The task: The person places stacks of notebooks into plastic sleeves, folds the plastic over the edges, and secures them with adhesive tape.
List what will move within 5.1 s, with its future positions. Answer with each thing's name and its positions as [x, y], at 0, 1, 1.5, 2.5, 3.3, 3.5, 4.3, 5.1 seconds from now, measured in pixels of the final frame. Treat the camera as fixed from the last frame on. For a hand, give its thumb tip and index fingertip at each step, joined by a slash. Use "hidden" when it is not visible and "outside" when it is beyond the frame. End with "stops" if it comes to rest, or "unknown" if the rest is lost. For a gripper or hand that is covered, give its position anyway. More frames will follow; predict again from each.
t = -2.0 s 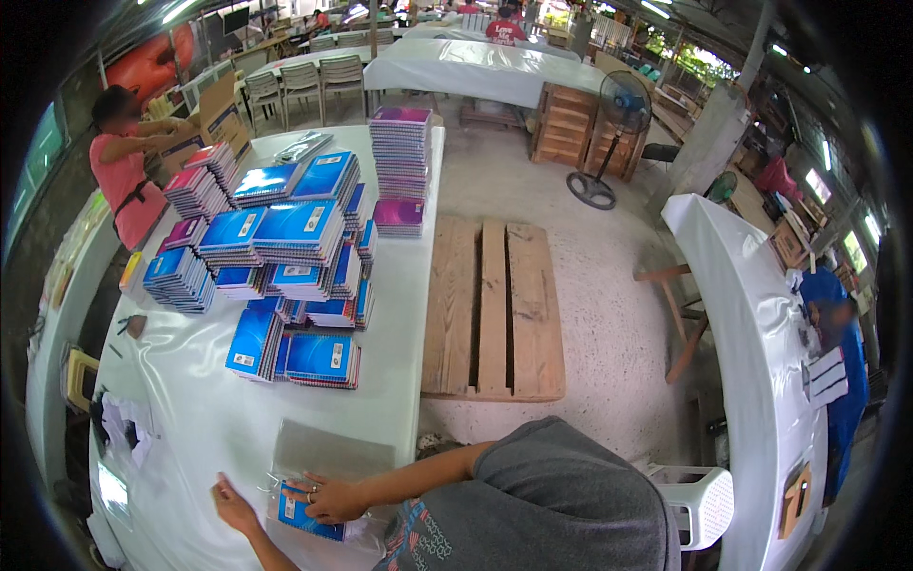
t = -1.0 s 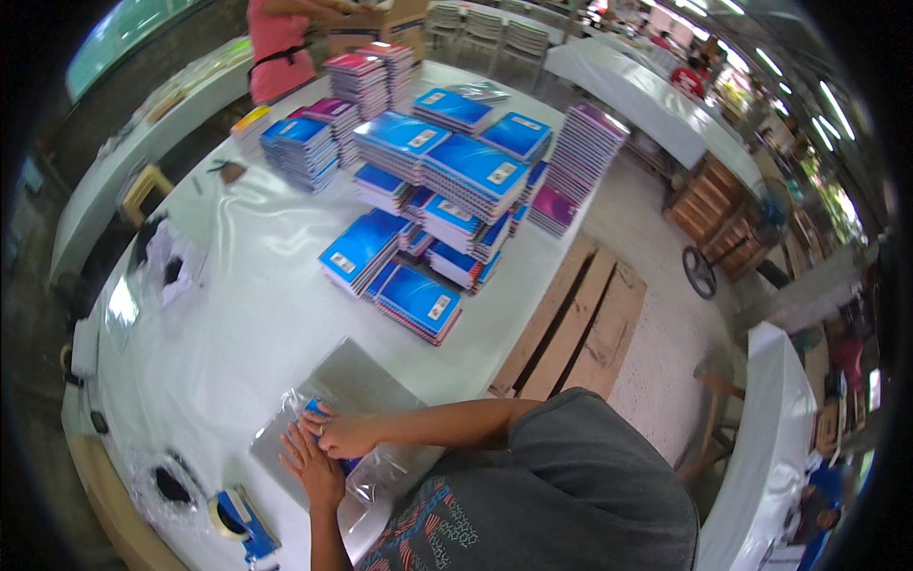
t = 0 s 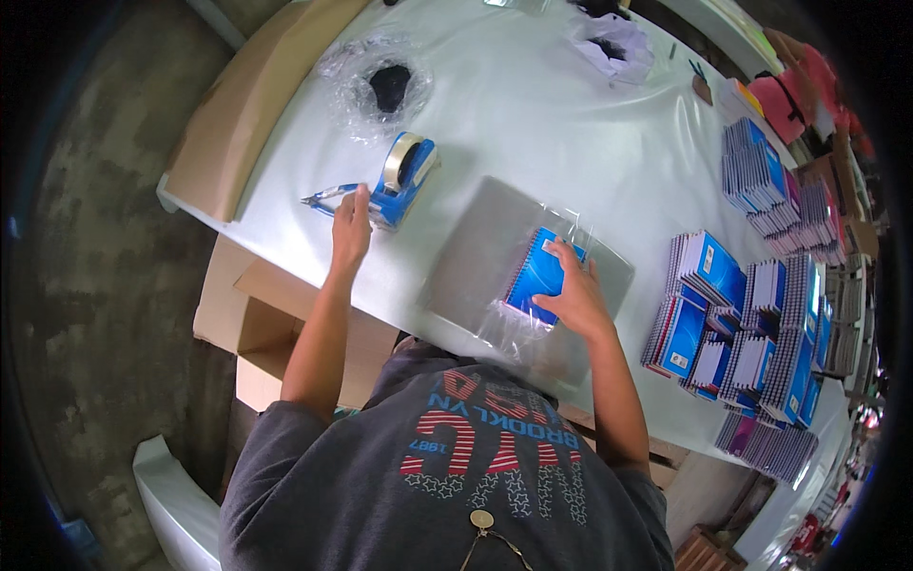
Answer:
plastic-wrapped stack of spiral notebooks: [544, 276] [538, 276] [543, 275] [567, 278] [559, 274] [558, 269] [559, 271] [544, 270]
left hand: [369, 189]/[367, 200] [562, 267]/[538, 267] [536, 258]/[523, 222] [577, 276]/[560, 207] [538, 276]/[553, 267] [418, 186]/[409, 168] [402, 174]/[409, 193] [532, 310]/[515, 321]
right hand: [538, 299]/[553, 247] [532, 298]/[567, 226] [551, 282]/[590, 256] [549, 296]/[565, 264] [556, 288]/[584, 268] [553, 286]/[582, 265] [558, 285]/[583, 265] [546, 266]/[561, 216]

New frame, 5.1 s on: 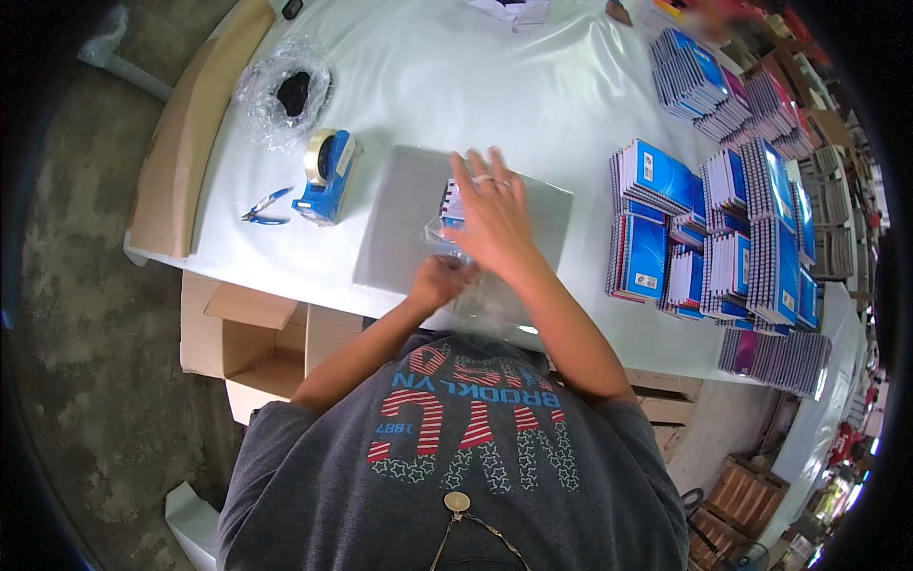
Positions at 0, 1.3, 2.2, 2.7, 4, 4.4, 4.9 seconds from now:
plastic-wrapped stack of spiral notebooks: [468, 221] [458, 205] [459, 205] [452, 204] [449, 216] [449, 212] [510, 278]
left hand: [473, 265]/[462, 281] [438, 222]/[428, 196] [466, 185]/[468, 164] [435, 233]/[446, 217] [454, 222]/[450, 254] [433, 238]/[414, 259] [451, 288]/[471, 242]
right hand: [462, 215]/[457, 161] [462, 200]/[484, 179] [455, 233]/[451, 207] [461, 226]/[473, 193] [461, 231]/[468, 198] [458, 236]/[453, 200] [515, 300]/[537, 235]

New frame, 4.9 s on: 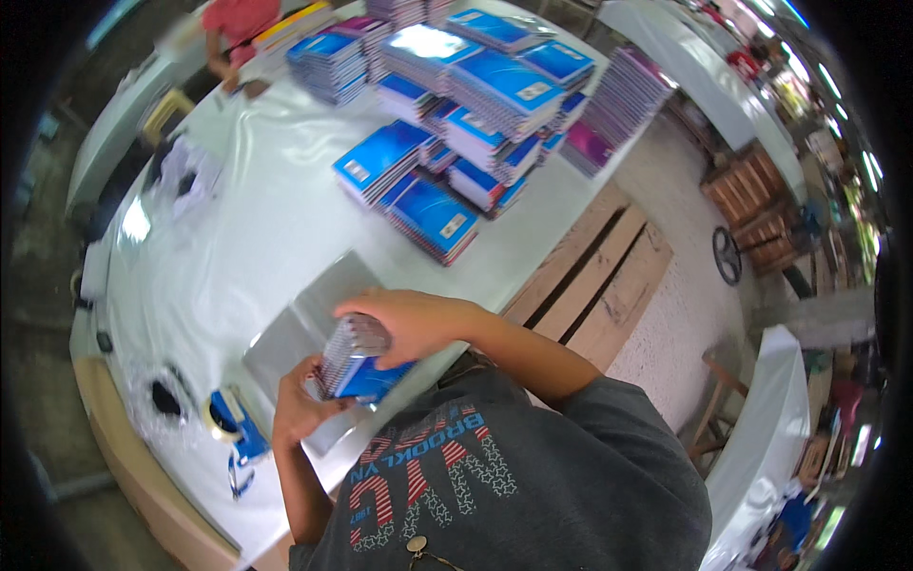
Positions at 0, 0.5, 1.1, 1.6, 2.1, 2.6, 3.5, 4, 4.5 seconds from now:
plastic-wrapped stack of spiral notebooks: [364, 360] [600, 208] [590, 136] [592, 138] stops
stack of blue spiral notebooks: [381, 160] [381, 160] [381, 160] [381, 160] [369, 167] [316, 323] [318, 355] stops
left hand: [353, 402]/[332, 362] [460, 304]/[456, 259] [438, 343]/[428, 322] [373, 264]/[353, 249] [348, 183]/[354, 196] [326, 373]/[281, 347] [338, 374]/[316, 361] [336, 363]/[327, 388] [307, 358]/[283, 347]
right hand: [381, 367]/[341, 318] [618, 225]/[617, 190] [579, 152]/[587, 130] [586, 155]/[601, 135] [517, 257]/[527, 230] [326, 314]/[329, 256] [328, 371]/[338, 337] [321, 349]/[368, 348] [331, 338]/[330, 303]

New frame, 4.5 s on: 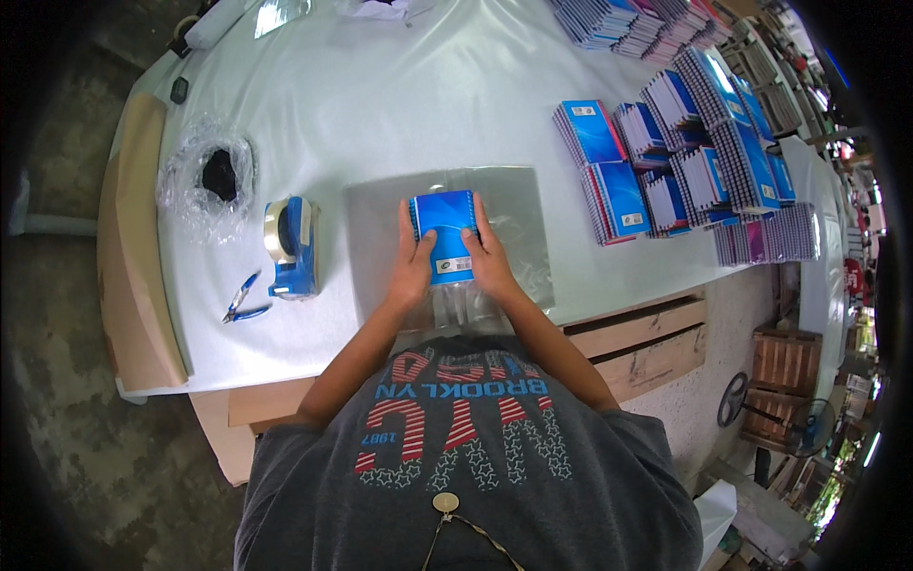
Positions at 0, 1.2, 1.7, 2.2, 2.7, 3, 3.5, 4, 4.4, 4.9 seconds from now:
left hand: [425, 230]/[400, 202] [381, 240]/[360, 221] [378, 243]/[359, 227] [361, 228]/[359, 237] [359, 230]/[357, 236] [353, 228]/[346, 224] [366, 243]/[351, 229] [363, 202]/[368, 191] [387, 262]/[383, 266] [446, 246]/[436, 251]
right hand: [464, 228]/[479, 196] [523, 232]/[538, 212] [529, 234]/[546, 220] [516, 236]/[515, 239] [495, 233]/[499, 234] [506, 232]/[509, 230] [503, 242]/[506, 232] [490, 201]/[490, 197] [514, 240]/[512, 229] [474, 236]/[481, 246]

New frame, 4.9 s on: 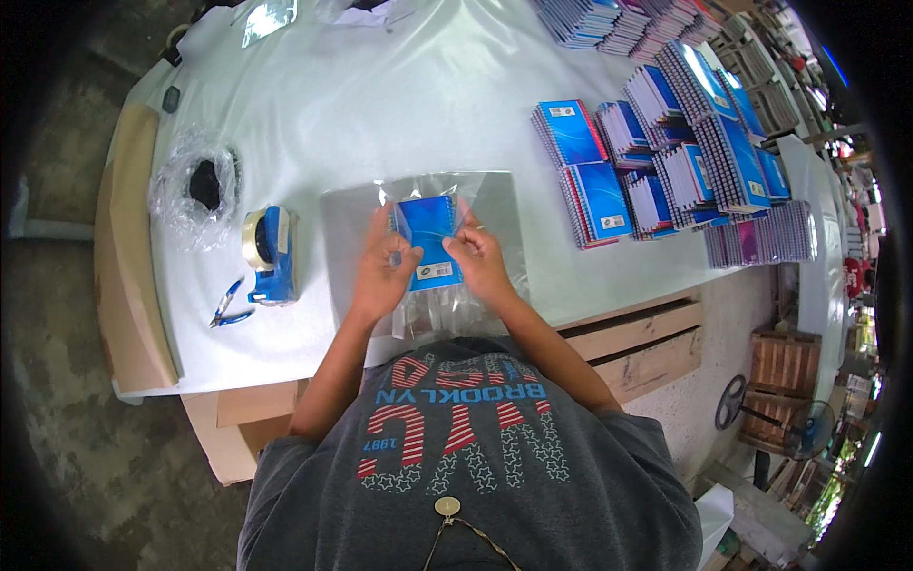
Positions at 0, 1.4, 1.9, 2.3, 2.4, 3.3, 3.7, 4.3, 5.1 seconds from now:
stack of blue spiral notebooks: [428, 243] [402, 211] [407, 212] [418, 227] [419, 227] [411, 240] stops
clear plastic sheet: [429, 254] [430, 219] [432, 222] [443, 237] [444, 237] [424, 246] [423, 251] stops
left hand: [418, 253]/[408, 258] [441, 158]/[423, 140] [390, 146]/[376, 135] [469, 265]/[468, 238] [474, 274]/[476, 247] [427, 303]/[402, 256] [265, 288]/[252, 277] [245, 311]/[260, 306] [371, 242]/[339, 249]
right hand: [445, 242]/[454, 252] [391, 224]/[395, 209] [395, 225]/[399, 212] [389, 222]/[397, 208] [391, 220]/[397, 210] [403, 258]/[408, 262] [419, 269]/[424, 267] [422, 267]/[413, 214] [416, 268]/[406, 203]

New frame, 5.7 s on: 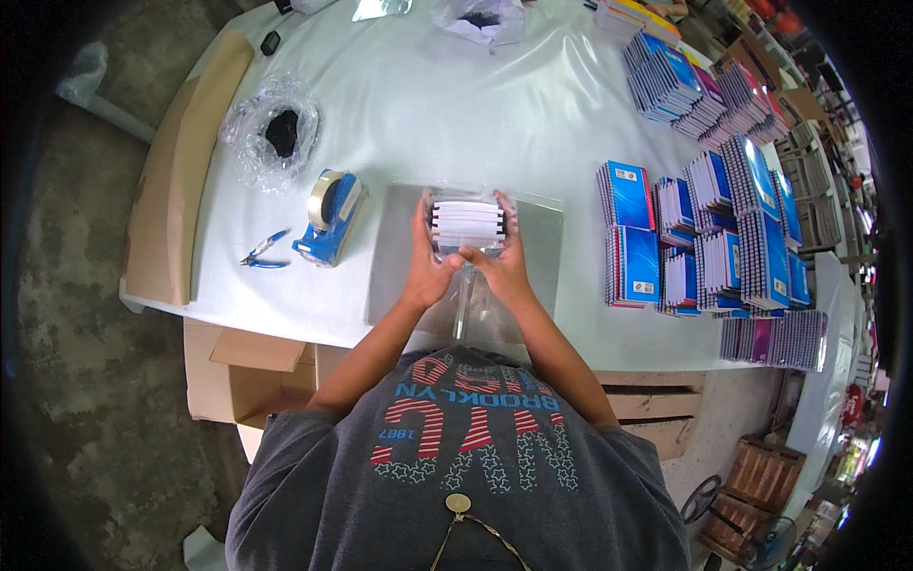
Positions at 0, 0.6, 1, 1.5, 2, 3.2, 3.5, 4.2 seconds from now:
stack of blue spiral notebooks: [466, 228] [471, 239] [470, 244] [473, 235] [471, 239] [458, 250] [462, 244] [455, 240]
clear plastic sheet: [466, 228] [471, 239] [468, 244] [473, 235] [469, 243] [458, 250] [459, 247] [455, 243]
left hand: [462, 260]/[424, 197] [492, 271]/[463, 217] [462, 197]/[433, 149] [459, 265]/[470, 245] [313, 229]/[325, 242] [457, 259]/[450, 280] [471, 302]/[458, 310] [409, 223]/[410, 179]
right hand: [462, 249]/[497, 196] [477, 243]/[505, 212] [472, 259]/[465, 230] [478, 254]/[493, 223] [476, 250]/[486, 222] [476, 269]/[466, 233] [446, 250]/[446, 192] [513, 242]/[525, 189]

